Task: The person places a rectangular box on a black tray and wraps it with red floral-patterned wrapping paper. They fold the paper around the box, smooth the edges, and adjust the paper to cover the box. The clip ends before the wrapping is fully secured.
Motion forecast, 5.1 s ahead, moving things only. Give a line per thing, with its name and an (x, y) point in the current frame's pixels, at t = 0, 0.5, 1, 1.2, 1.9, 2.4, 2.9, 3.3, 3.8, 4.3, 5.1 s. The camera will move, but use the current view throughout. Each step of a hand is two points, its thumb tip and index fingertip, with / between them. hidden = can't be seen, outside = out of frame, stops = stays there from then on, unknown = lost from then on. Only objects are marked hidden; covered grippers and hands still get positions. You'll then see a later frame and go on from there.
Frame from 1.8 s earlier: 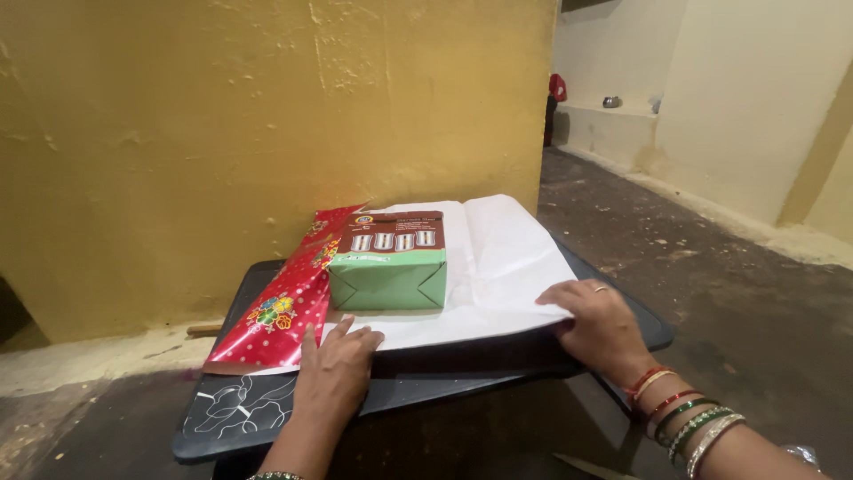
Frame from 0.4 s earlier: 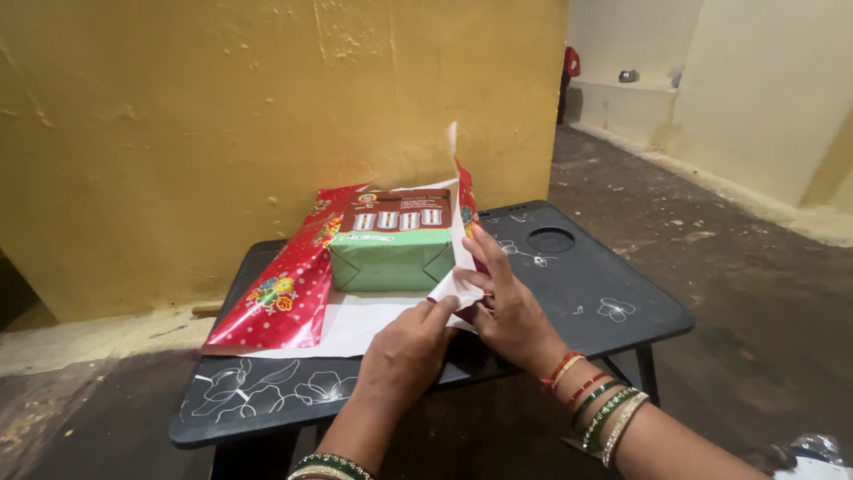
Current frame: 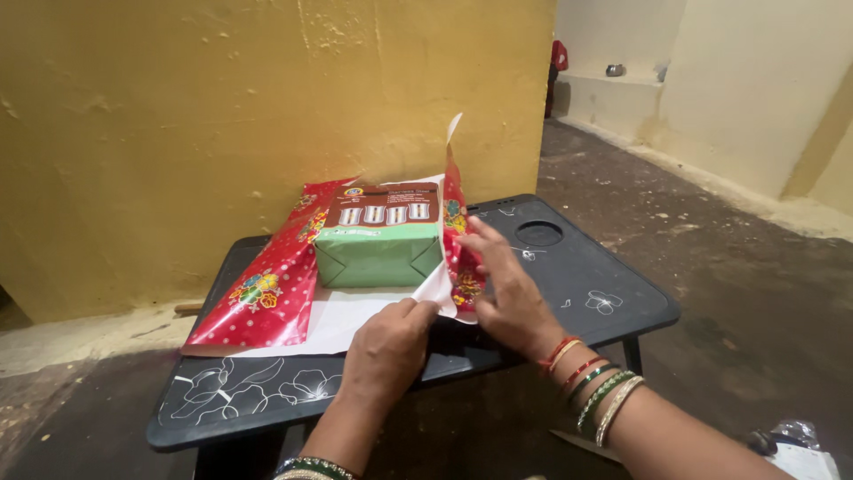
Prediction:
red floral wrapping paper: (413, 288) (433, 276) (436, 271) (438, 268) (428, 264) (426, 266) (418, 269) (418, 270) (422, 273) (423, 266) (414, 262)
left hand: (425, 318)/(434, 313) (425, 315)/(428, 306) (421, 315)/(425, 306) (419, 311)/(421, 302) (408, 313)/(411, 303) (406, 314)/(410, 301) (391, 309)/(396, 300) (389, 311)/(391, 305) (380, 310)/(378, 306) (370, 312)/(368, 302) (361, 311)/(361, 306)
right hand: (487, 293)/(460, 236) (484, 297)/(466, 278) (481, 299)/(469, 289) (478, 302)/(470, 295) (485, 294)/(480, 279) (485, 273)/(484, 260) (495, 284)/(485, 274) (495, 290)/(488, 283) (495, 298)/(489, 296) (504, 296)/(496, 249) (500, 278)/(491, 239)

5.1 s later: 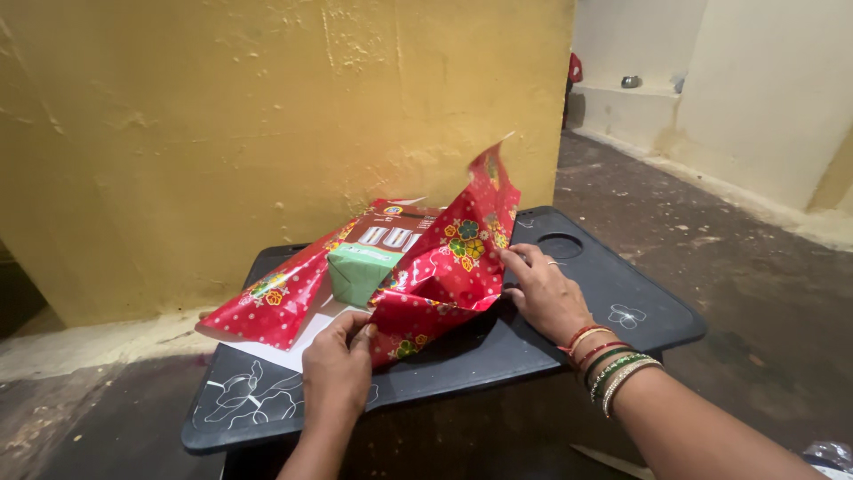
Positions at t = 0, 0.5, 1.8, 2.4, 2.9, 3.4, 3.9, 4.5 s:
green and brown rectangular box: (376, 249) (376, 249) (385, 249) (383, 249) (385, 243) (393, 248) (387, 248) (395, 252)
red floral wrapping paper: (424, 277) (422, 277) (419, 287) (419, 284) (413, 300) (421, 307) stops
left hand: (370, 325)/(370, 321) (369, 325)/(371, 320) (365, 320)/(364, 315) (354, 311)/(348, 311) (322, 255)/(322, 261) (392, 269)/(329, 245) (399, 269)/(370, 254) (402, 273)/(370, 263)
right hand: (511, 295)/(502, 254) (508, 287)/(500, 248) (506, 301)/(495, 297) (494, 317)/(489, 293) (532, 211)/(534, 208) (492, 194)/(489, 195) (453, 197)/(450, 227) (461, 218)/(474, 233)

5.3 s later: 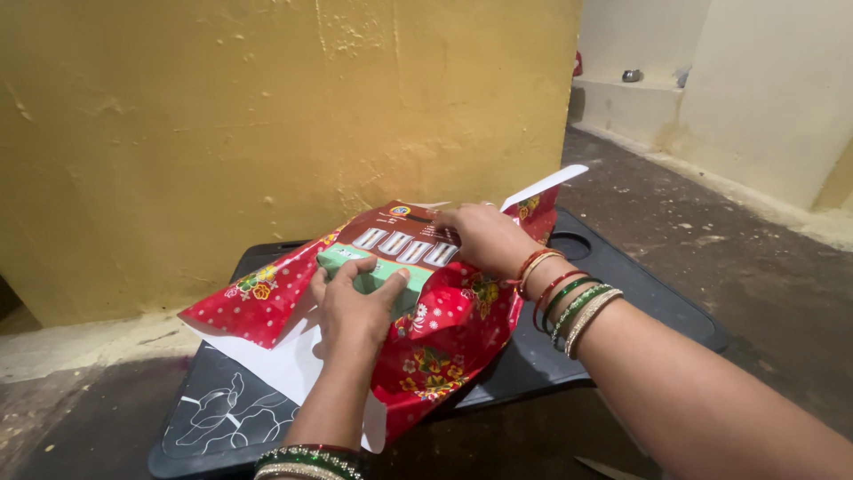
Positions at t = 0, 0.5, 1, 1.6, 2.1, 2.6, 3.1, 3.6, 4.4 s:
right hand: (454, 252)/(443, 233) (449, 233)/(452, 222) (453, 236)/(455, 223) (453, 238)/(458, 226) (454, 238)/(460, 228) (457, 238)/(464, 229) (459, 242)/(467, 230) (459, 245)/(467, 229) (462, 248)/(470, 228)

